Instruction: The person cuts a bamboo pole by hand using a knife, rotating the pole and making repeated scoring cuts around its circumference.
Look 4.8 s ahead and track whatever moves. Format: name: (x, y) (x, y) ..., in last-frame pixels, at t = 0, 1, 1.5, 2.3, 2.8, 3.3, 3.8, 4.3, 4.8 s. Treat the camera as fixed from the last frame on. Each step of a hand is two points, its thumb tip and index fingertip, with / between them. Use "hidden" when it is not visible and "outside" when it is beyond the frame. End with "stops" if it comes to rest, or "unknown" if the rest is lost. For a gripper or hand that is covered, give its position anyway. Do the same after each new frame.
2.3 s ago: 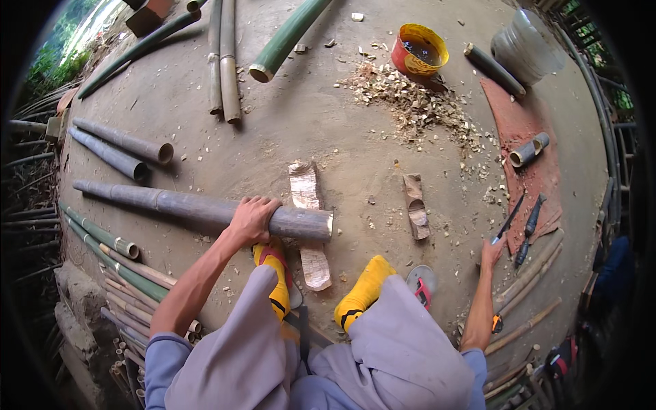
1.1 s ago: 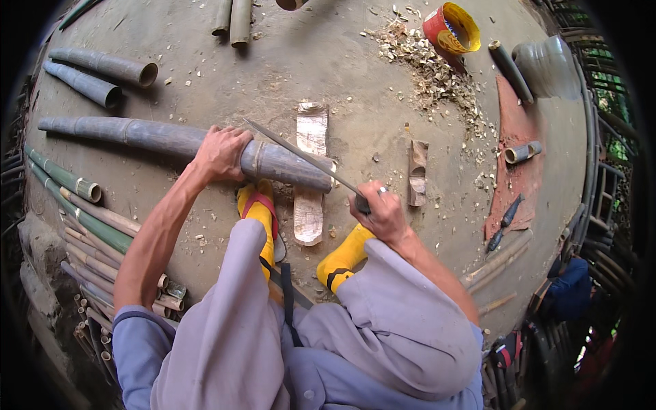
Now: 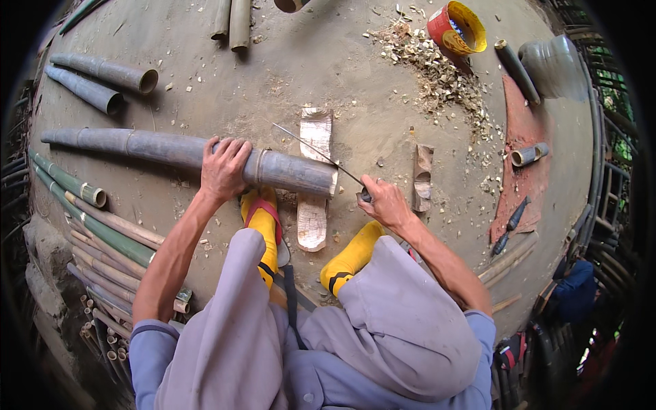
long knife with dark handle: (328, 159) (327, 159) (332, 150) (326, 142) (326, 162) (326, 150) (319, 161) (328, 156) (319, 170)
left hand: (245, 175)/(248, 145) (241, 182)/(243, 149) (240, 174)/(243, 148) (238, 186)/(240, 152) (239, 180)/(237, 148) (237, 188)/(236, 152) (233, 180)/(233, 146) stops

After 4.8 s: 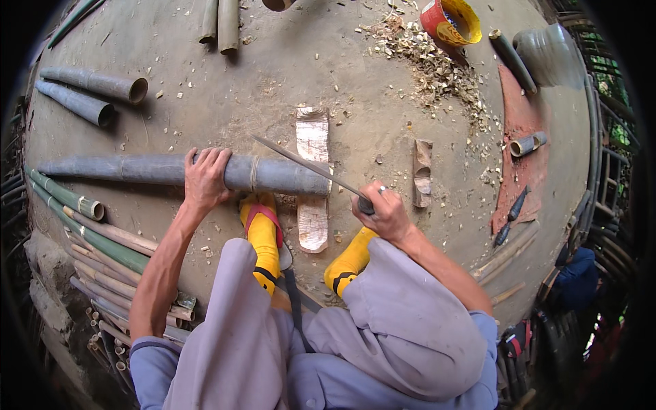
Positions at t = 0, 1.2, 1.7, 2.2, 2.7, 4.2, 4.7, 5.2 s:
long gray bamboo pole: (182, 169) (180, 174) (182, 170) (184, 162) (260, 165) (310, 169) (316, 172) (319, 171)
long knife with dark handle: (318, 171) (330, 158) (326, 156) (418, 151) (359, 191) (434, 193) (445, 203) (403, 202)
left hand: (226, 186)/(227, 153) (227, 175)/(223, 151) (227, 181)/(224, 153) (200, 178)/(207, 145) (241, 181)/(248, 146) (286, 182)/(299, 153) (288, 183)/(303, 154) (290, 180)/(306, 152)
right hand: (355, 203)/(365, 189) (361, 200)/(368, 189) (354, 203)/(364, 186) (405, 222)/(424, 190) (356, 251)/(372, 224) (406, 240)/(428, 219) (417, 245)/(437, 225) (410, 244)/(433, 222)

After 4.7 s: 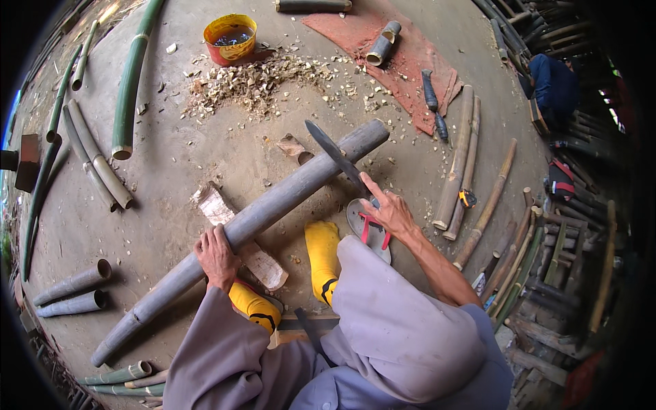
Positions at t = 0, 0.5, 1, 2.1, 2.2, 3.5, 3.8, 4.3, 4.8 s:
long gray bamboo pole: (240, 229) (240, 226) (239, 228) (218, 250) (222, 247) hidden hidden outside (105, 354)
long knife with dark handle: (341, 160) (307, 193) (359, 150) (378, 182) (378, 182) (230, 57) (255, 105) (305, 141) (311, 64)
left hand: (231, 251)/(218, 226) (229, 249)/(218, 223) (234, 247)/(218, 223) (201, 286)/(187, 262) (205, 283)/(190, 256) unknown
right hand: (354, 210)/(353, 180) (345, 216)/(346, 183) (369, 197)/(380, 169) (382, 226)/(398, 203) (370, 225)/(385, 200) (263, 180)/(265, 93) (278, 184)/(278, 121) (319, 202)/(318, 147) (305, 142)/(313, 113)

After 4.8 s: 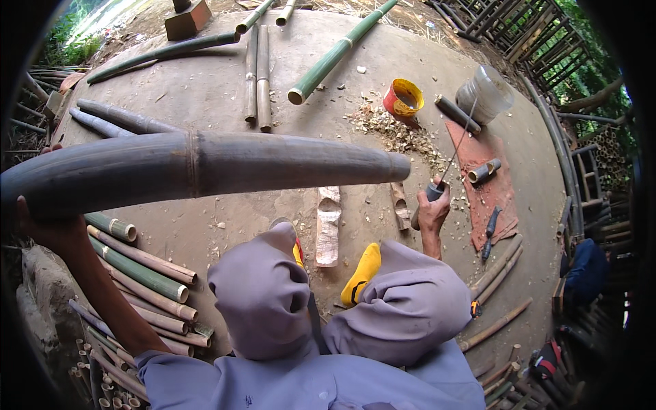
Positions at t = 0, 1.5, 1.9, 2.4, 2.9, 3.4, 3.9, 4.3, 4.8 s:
long gray bamboo pole: (192, 164) (255, 218) (250, 198) (236, 193) (233, 191) (245, 192) (232, 195) (221, 198) (223, 194)
long knife with dark handle: (454, 154) (486, 217) (401, 179) (349, 204) (344, 216) (342, 220) (342, 220) (351, 222) (353, 220)
left hand: (20, 198)/(36, 149) (188, 191)/(192, 198) (255, 207)/(246, 174) (291, 229)/(298, 202) (281, 226)/(287, 204) (270, 222)/(281, 195) (278, 223)/(280, 197) stops
right hand: (422, 191)/(436, 180) (452, 247)/(461, 240) (372, 220)/(378, 213) (362, 243)/(371, 230) (357, 257)/(363, 245) (354, 255)/(363, 243) (359, 259)/(367, 246) (368, 258)/(374, 245) (370, 257)/(376, 243)

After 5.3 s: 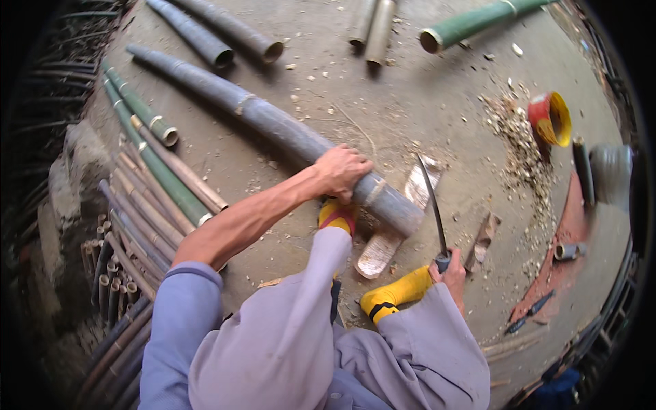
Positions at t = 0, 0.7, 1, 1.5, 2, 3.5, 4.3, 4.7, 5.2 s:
long gray bamboo pole: (281, 127) (272, 126) (277, 139) (288, 137) (289, 138) (282, 134) (291, 141) (293, 144) (296, 145)
long knife with dark handle: (435, 209) (431, 210) (423, 190) (408, 203) (415, 211) (407, 206) (421, 191) (410, 193) (416, 213)
right hand: (434, 263)/(447, 249) (434, 261)/(445, 251) (430, 259)/(447, 244) (419, 264)/(439, 252) (426, 260)/(439, 251) (414, 255)/(431, 244) (424, 256)/(442, 246) (420, 263)/(442, 256) (427, 258)/(441, 250)

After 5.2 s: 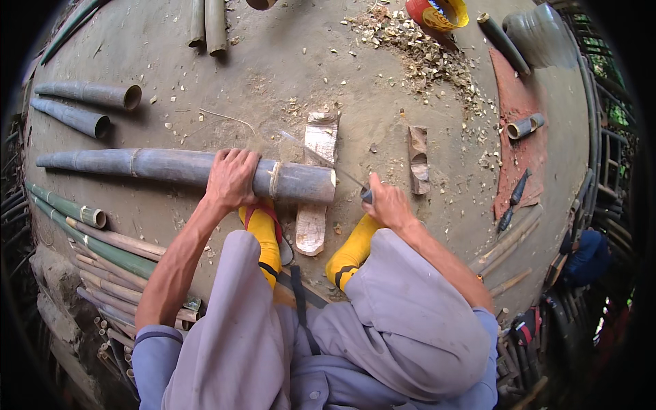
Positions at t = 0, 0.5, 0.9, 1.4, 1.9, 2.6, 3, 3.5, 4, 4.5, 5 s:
long gray bamboo pole: (183, 167) (184, 170) (182, 171) (183, 171) (184, 169) (184, 173) (184, 175) (185, 174) (186, 176) stops
long knife with dark handle: (331, 165) (324, 156) (312, 151) (307, 167) (323, 157) (320, 159) (321, 158) (310, 131) (319, 157) (325, 154) (312, 134)
right hand: (366, 202)/(375, 188) (361, 205)/(371, 189) (354, 206)/(366, 189) (354, 208)/(366, 191) (363, 200)/(371, 184) (362, 198)/(371, 184) (364, 202)/(372, 187) (354, 200)/(368, 182) (363, 200)/(372, 185) (366, 203)/(374, 186) (357, 205)/(371, 189)

